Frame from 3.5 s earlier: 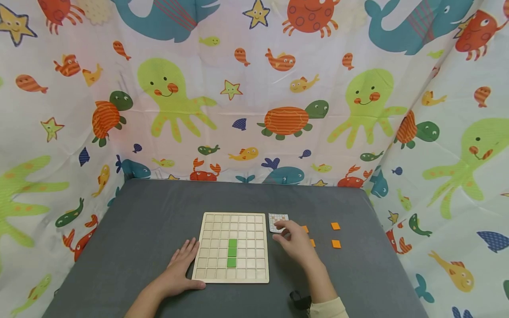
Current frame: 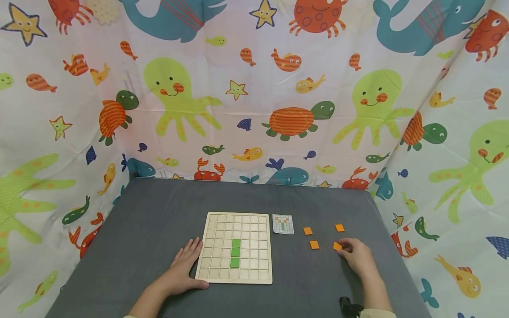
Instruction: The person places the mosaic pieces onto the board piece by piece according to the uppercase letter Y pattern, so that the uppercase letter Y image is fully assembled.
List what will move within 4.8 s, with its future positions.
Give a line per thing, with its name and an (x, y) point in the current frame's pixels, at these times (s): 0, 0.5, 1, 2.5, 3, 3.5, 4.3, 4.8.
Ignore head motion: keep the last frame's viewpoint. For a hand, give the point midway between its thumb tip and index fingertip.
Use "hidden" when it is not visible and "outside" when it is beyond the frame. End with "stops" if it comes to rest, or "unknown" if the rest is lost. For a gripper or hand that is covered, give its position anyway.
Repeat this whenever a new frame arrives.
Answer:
orange square mosaic tile: (337, 246) (333, 240) (321, 236) (282, 228) (273, 227) (263, 223) (242, 220) (228, 220)
right hand: (339, 246) (334, 242) (321, 236) (283, 229) (274, 227) (265, 223) (244, 221) (230, 221)

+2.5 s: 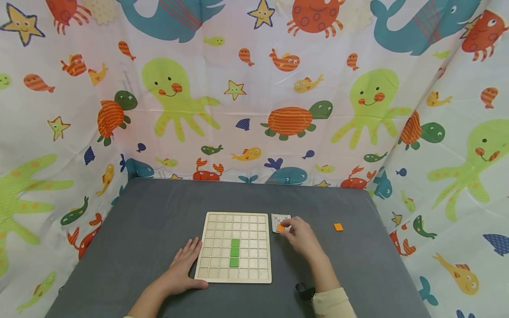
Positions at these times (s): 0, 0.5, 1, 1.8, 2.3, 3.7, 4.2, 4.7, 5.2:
orange square mosaic tile: (281, 228) (272, 226) (262, 222) (241, 220) (227, 220) (219, 225) stops
right hand: (282, 229) (273, 226) (264, 223) (243, 220) (229, 221) (228, 214) (237, 213) (251, 214) (269, 217)

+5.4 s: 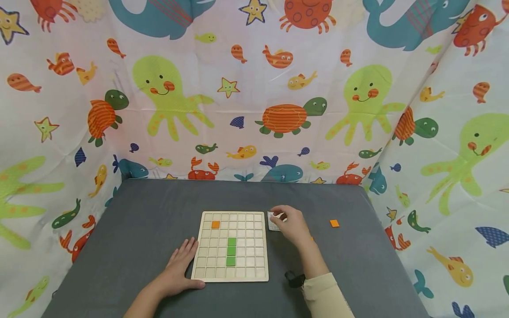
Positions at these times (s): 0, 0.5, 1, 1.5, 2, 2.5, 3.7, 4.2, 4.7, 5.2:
orange square mosaic tile: (334, 223) (334, 223) (334, 223) (334, 223) (334, 223) (334, 223) (329, 223) (323, 219) (312, 218) (300, 218)
right hand: (272, 214) (289, 215) (304, 214) (319, 215) (334, 221) (337, 224) (330, 224) (324, 220) (313, 218) (301, 218)

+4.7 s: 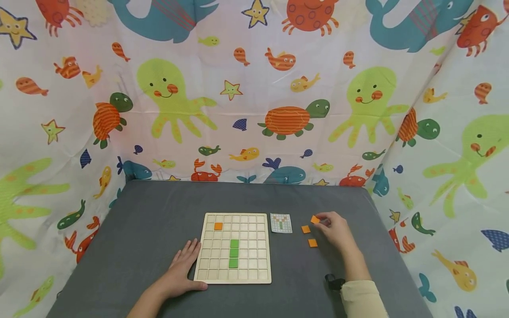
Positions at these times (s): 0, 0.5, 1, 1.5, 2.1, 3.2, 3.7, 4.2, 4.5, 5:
orange square mosaic tile: (315, 220) (302, 220) (292, 218) (279, 220) (267, 221) (248, 223) (240, 225) (234, 227) (229, 230) (227, 234)
right hand: (316, 220) (304, 220) (293, 220) (280, 220) (268, 221) (249, 223) (241, 224) (235, 228) (231, 230) (229, 233)

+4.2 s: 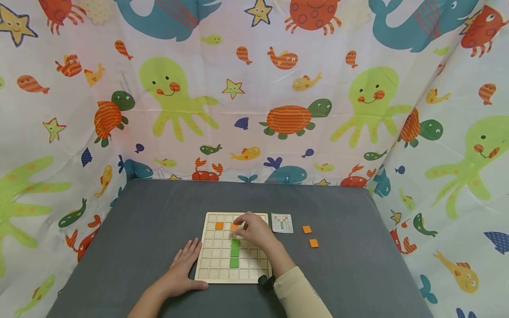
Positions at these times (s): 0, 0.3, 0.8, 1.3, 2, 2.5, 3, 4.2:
orange square mosaic tile: (235, 227) (230, 230) (228, 233) stops
right hand: (235, 228) (232, 230) (230, 233) (229, 234) (238, 224) (255, 220) (278, 217) (316, 231)

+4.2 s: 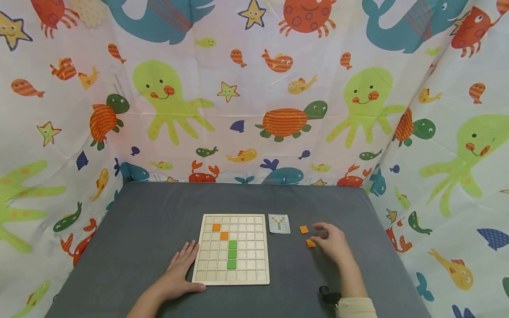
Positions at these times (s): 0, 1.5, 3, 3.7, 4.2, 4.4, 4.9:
orange square mosaic tile: (311, 244) (305, 239) (274, 230) (261, 230) (251, 231) (248, 232) (244, 235)
right hand: (313, 231) (307, 239) (275, 230) (262, 230) (253, 231) (250, 231) (247, 234)

